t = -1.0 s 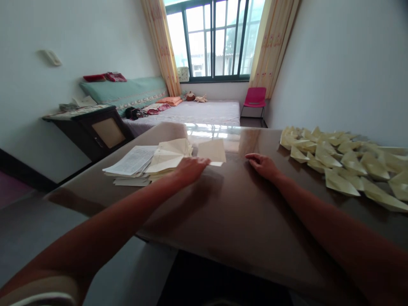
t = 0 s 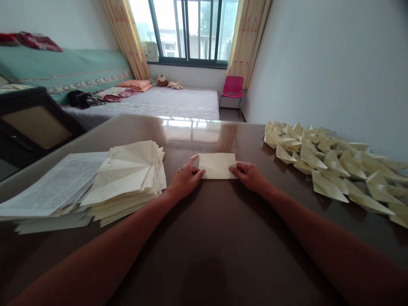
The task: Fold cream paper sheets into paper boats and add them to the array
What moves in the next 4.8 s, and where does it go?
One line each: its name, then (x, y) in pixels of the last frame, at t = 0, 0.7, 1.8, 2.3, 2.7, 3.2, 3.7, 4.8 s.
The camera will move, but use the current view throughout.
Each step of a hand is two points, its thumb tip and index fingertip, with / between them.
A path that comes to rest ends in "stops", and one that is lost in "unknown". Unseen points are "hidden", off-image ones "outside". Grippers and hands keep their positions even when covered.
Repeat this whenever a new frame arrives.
cream paper sheet: (217, 166) (214, 168) (213, 167) (213, 165) (218, 166) (220, 169) (223, 172) (219, 171)
left hand: (204, 171)/(198, 155) (206, 173)/(207, 171) (214, 182)/(217, 177) (209, 182)/(214, 176) (208, 179)/(212, 176) (210, 176)/(215, 174) (212, 178)/(216, 181) (212, 174)/(217, 174)
right hand: (229, 169)/(230, 173) (228, 169)/(224, 167) (222, 178)/(212, 173) (218, 182)/(212, 173) (224, 176)/(221, 175) (220, 187)/(217, 187) (233, 181)/(228, 182) (227, 168)/(231, 171)

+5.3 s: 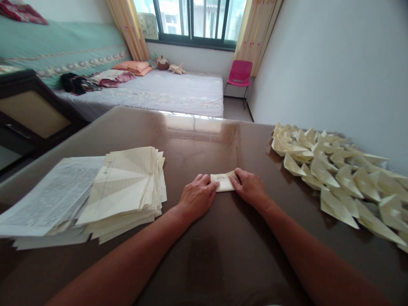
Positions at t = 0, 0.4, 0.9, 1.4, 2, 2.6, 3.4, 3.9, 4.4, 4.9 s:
cream paper sheet: (222, 182) (223, 182) (224, 183) (225, 182) (225, 181) (227, 180) (231, 188) (230, 182) (228, 181) (226, 180)
left hand: (217, 189)/(219, 186) (218, 193)/(222, 186) (224, 202)/(226, 189) (220, 200)/(225, 188) (218, 195)/(215, 195) (218, 192)/(226, 184) (219, 195)/(226, 191) (219, 192)/(220, 188) (219, 195)/(225, 191) (211, 195)/(221, 194)
right hand: (231, 177)/(235, 180) (231, 177)/(235, 180) (233, 178)/(230, 167) (220, 219)/(223, 187) (229, 205)/(233, 185) (237, 189)/(234, 174) (243, 182)/(237, 177) (246, 184)/(239, 175) (231, 210)/(228, 186) (235, 192)/(235, 196)

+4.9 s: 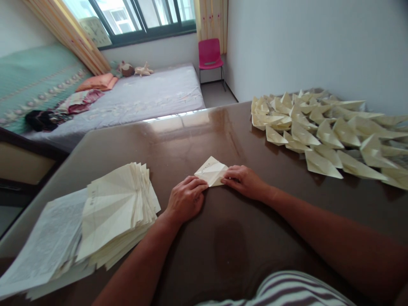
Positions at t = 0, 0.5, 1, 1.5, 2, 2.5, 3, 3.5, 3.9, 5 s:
left hand: (201, 192)/(211, 187) (203, 192)/(212, 185) (206, 193)/(214, 187) (207, 193)/(214, 188) (210, 194)/(218, 186) (209, 194)/(217, 186) (203, 186)/(205, 170) (208, 193)/(212, 179) (202, 188)/(209, 181) (202, 191)/(206, 185)
right hand: (223, 182)/(225, 185) (222, 179)/(221, 173) (222, 179)/(221, 173) (222, 179)/(221, 174) (221, 184)/(216, 181) (239, 189)/(237, 191) (228, 182)/(223, 177) (230, 176)/(223, 171) (227, 177)/(220, 172) (230, 175)/(222, 173)

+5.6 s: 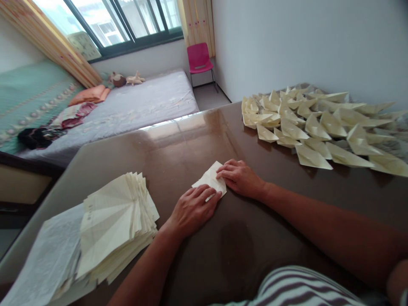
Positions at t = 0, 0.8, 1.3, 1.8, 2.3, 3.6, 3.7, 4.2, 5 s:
cream paper sheet: (212, 180) (214, 182) (214, 182) (215, 182) (215, 181) (213, 179) (213, 179) (212, 179) (220, 186)
left hand: (214, 204)/(221, 195) (216, 200)/(221, 198) (213, 189)/(209, 193) (212, 187)/(209, 190) (211, 186)/(208, 189) (225, 214)/(221, 186) (225, 214)/(221, 186) (210, 198)/(211, 189) (206, 196)/(214, 186)
right hand: (224, 179)/(218, 179) (221, 186)/(218, 184) (223, 186)/(219, 187) (222, 187)/(219, 187) (222, 196)/(215, 186) (227, 198)/(225, 195) (229, 200)/(227, 197) (223, 192)/(223, 193) (221, 183)/(213, 181)

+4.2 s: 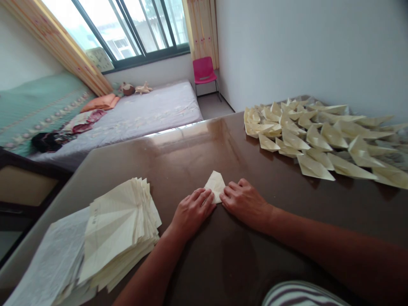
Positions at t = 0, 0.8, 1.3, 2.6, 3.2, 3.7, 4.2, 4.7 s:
cream paper sheet: (215, 186) (223, 194) (222, 198) stops
left hand: (213, 205)/(214, 196) (209, 203)/(217, 193) (211, 207)/(217, 197) (212, 211)/(216, 202) (220, 217)/(218, 206) (219, 214)/(219, 207) (219, 210)/(221, 205) (214, 206)/(217, 205)
right hand: (226, 200)/(225, 200) (223, 191)/(216, 188) (223, 193)/(219, 194) (229, 207)/(220, 202) (239, 205)/(236, 205) (238, 205)/(237, 206) (239, 202)/(234, 199) (228, 200)/(227, 202)

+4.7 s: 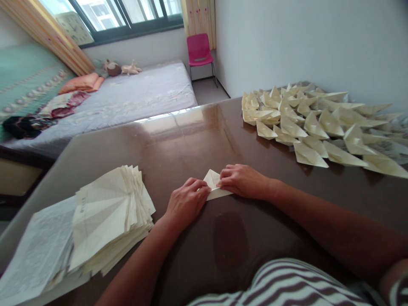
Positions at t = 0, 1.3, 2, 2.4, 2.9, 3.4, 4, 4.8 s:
left hand: (209, 194)/(211, 192) (212, 198)/(217, 190) (201, 200)/(204, 194) (214, 201)/(219, 191) (213, 196)/(216, 190) (210, 190)/(212, 175) (204, 186)/(203, 171) (205, 186)/(202, 169)
right hand: (222, 187)/(221, 190) (222, 190)/(222, 189) (239, 190)/(237, 193) (229, 197)/(226, 197) (222, 183)/(227, 177) (221, 186)/(222, 184) (217, 184)/(217, 182) (220, 181)/(223, 185)

